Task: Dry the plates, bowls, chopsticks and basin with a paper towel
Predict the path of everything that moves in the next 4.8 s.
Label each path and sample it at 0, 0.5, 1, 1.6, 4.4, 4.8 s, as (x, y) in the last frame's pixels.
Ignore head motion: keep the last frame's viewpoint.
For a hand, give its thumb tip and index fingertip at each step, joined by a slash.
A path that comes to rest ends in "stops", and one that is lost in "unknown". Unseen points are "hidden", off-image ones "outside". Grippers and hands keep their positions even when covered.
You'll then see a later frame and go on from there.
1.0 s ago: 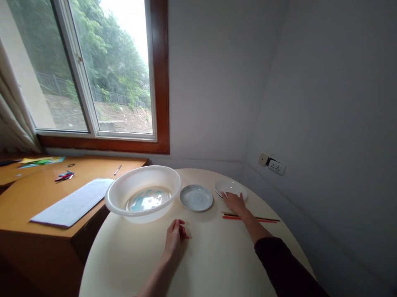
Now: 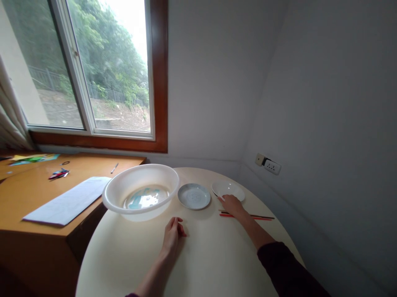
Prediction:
white paper towel: hidden (224, 193) (233, 185) (235, 240) (190, 226) (183, 246)
plain white shallow bowl: (228, 191) (227, 191) (226, 186) (213, 213) hidden hidden
left hand: (181, 216)/(182, 222) (181, 216)/(182, 222) (181, 215)/(182, 222) (186, 221)/(198, 218) unknown
right hand: (219, 197)/(222, 201) (222, 193)/(226, 196) (231, 183)/(231, 188) (227, 236)/(222, 235) (196, 215)/(194, 216) (181, 249)/(171, 242)

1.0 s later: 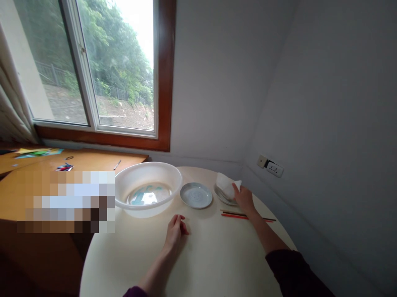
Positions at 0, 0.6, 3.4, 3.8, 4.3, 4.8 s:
white paper towel: (236, 186) (238, 238) (192, 223) (186, 242) (187, 243) (189, 253)
plain white shallow bowl: (228, 186) (217, 212) hidden hidden hidden (191, 230)
left hand: (183, 213)/(184, 219) (189, 218)/(201, 216) unknown
right hand: (234, 183)/(233, 188) (230, 235)/(225, 233) (198, 213)/(197, 214) (184, 246)/(174, 238) (179, 270)/(175, 237) (191, 260)/(181, 249)

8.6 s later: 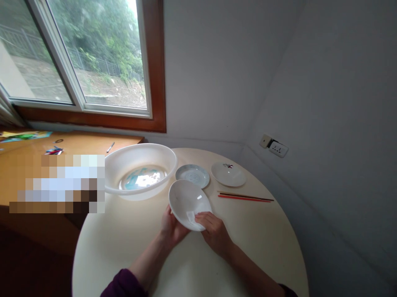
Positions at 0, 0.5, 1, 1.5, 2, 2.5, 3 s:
white paper towel: (195, 219) (190, 228) (197, 217) (204, 218) (178, 225) (189, 225) hidden
left hand: (179, 200)/(191, 197) (173, 202)/(182, 201) (172, 196)/(185, 195) (170, 199)/(180, 194) (172, 198)/(184, 198) (171, 199)/(182, 196) (168, 199)/(178, 195)
right hand: (199, 223)/(193, 222) (196, 228)/(188, 229) (203, 222)/(195, 223) (202, 225)/(201, 224) (174, 240)/(170, 223) (193, 229)/(194, 230) (219, 214)/(216, 218)

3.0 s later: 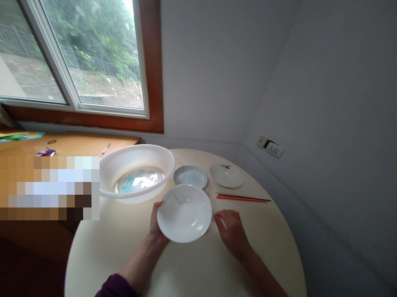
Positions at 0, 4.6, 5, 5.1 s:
white paper towel: hidden (177, 274) (189, 264) (196, 266)
plain white shallow bowl: (184, 213) (183, 240) (187, 223) (186, 222)
right hand: (217, 216)/(215, 220) (185, 212)/(176, 225) (197, 244)/(187, 239) (203, 246)/(194, 238)

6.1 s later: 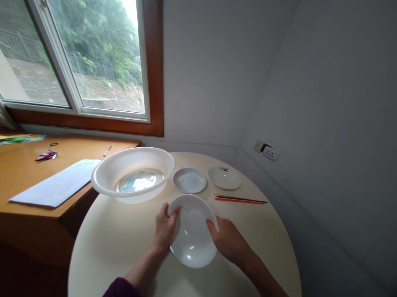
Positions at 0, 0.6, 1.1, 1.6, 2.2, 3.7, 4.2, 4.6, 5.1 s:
white paper towel: (213, 220) (223, 231) (220, 232) (220, 225) (220, 217) (198, 195) (199, 197) (212, 205) (231, 174)
plain white shallow bowl: (193, 231) (190, 226) (189, 224) (192, 225) (204, 189) (189, 176) stops
left hand: (180, 207)/(172, 216) (179, 205)/(172, 214) (178, 205)/(171, 213) (177, 205)/(170, 215) (171, 200)/(171, 206) stops
right hand: (208, 220)/(206, 229) (216, 220)/(214, 223) (213, 227)/(211, 221) (203, 238)/(207, 249) (213, 202)/(216, 210) (196, 182)/(194, 191) (198, 185)/(198, 196) (206, 204)/(206, 197) (229, 176)/(224, 169)

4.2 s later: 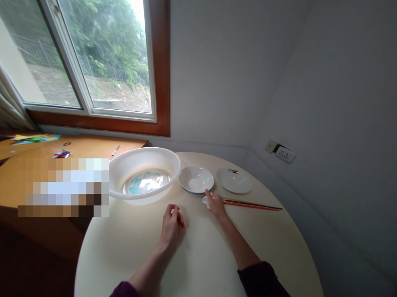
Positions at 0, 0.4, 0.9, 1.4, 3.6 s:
white paper towel: (206, 200) (220, 210) (241, 177) (233, 183) (189, 231)
white plate with red flower pattern: (234, 180) (234, 180) (234, 180) (233, 179) (193, 230)
left hand: (179, 204)/(178, 211) (179, 204)/(179, 211) (179, 204)/(179, 211) (180, 204)/(179, 211) (183, 222)/(191, 222)
right hand: (205, 188)/(205, 200) (214, 209)/(214, 201) (239, 179)/(234, 172) (227, 194)/(227, 189) (206, 258)/(196, 254)

